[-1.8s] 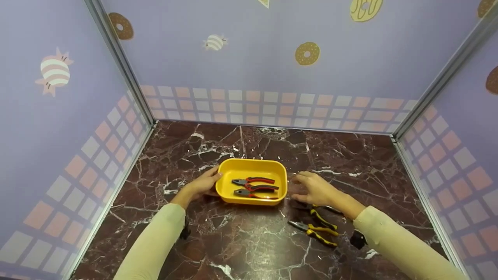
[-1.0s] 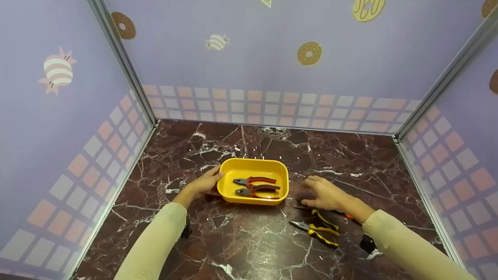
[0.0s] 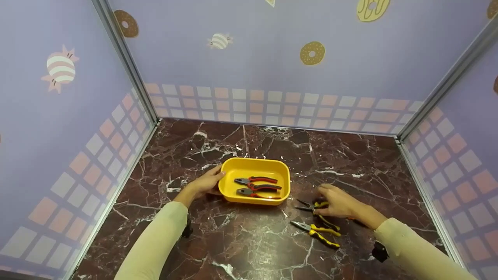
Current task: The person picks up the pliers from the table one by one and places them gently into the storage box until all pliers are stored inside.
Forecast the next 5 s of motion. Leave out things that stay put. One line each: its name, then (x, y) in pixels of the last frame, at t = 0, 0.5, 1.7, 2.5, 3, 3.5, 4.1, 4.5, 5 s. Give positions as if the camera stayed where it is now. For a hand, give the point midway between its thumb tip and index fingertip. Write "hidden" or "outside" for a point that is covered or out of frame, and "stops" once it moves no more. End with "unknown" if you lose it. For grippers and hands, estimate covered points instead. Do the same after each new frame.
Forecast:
yellow and black needle-nose pliers: (318, 211) (318, 211) (319, 210) (320, 210) (319, 208) (319, 208) (319, 206) (319, 204) (317, 194)
right hand: (312, 201) (319, 204) (323, 210) (325, 210) (324, 209) (323, 209) (324, 203) (325, 202) (322, 193)

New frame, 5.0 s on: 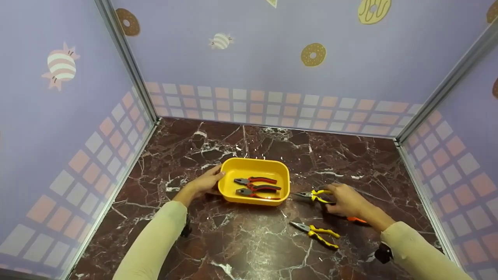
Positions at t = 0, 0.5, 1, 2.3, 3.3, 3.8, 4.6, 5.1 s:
yellow and black needle-nose pliers: (317, 195) (317, 193) (317, 189) (314, 183) (307, 180) (307, 179) (300, 176) (292, 173)
right hand: (322, 194) (322, 191) (322, 187) (319, 181) (313, 178) (313, 177) (305, 173) (297, 172)

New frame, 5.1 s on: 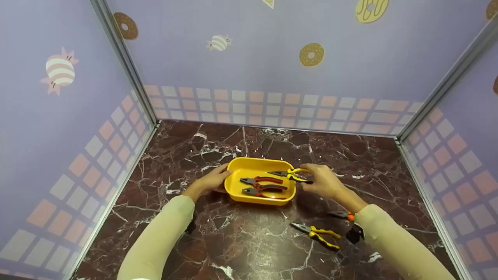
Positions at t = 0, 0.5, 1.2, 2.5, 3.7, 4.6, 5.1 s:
yellow and black needle-nose pliers: (293, 174) (286, 174) (280, 171) (268, 175) stops
right hand: (297, 173) (291, 172) (284, 169) (272, 172) (269, 173) stops

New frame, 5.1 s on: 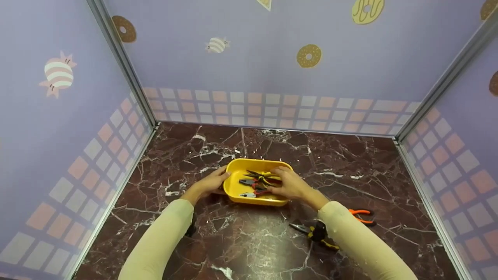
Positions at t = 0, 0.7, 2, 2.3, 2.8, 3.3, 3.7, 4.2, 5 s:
right hand: (266, 177) (272, 179) (283, 182) (285, 183) (288, 185) (289, 186) (291, 186) (296, 189) (305, 192)

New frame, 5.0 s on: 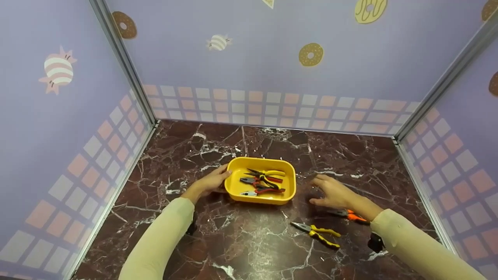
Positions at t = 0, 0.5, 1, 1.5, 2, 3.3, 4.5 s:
right hand: (306, 190) (315, 194) (326, 195) (335, 199) (342, 205) (352, 214) (351, 213)

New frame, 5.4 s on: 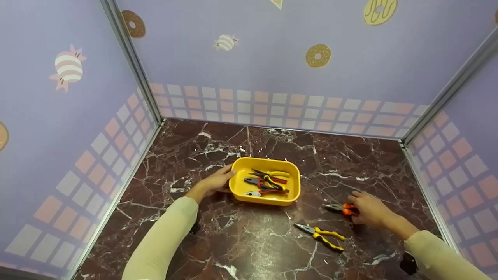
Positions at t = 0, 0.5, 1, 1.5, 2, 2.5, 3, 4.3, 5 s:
orange-handled needle-nose pliers: (349, 209) (340, 205) (334, 198) (328, 193) (322, 188) (322, 184) (325, 181) (308, 179) (301, 176)
right hand: (348, 208) (339, 204) (333, 197) (328, 193) (320, 188) (320, 184) (323, 182) (306, 179) (299, 176)

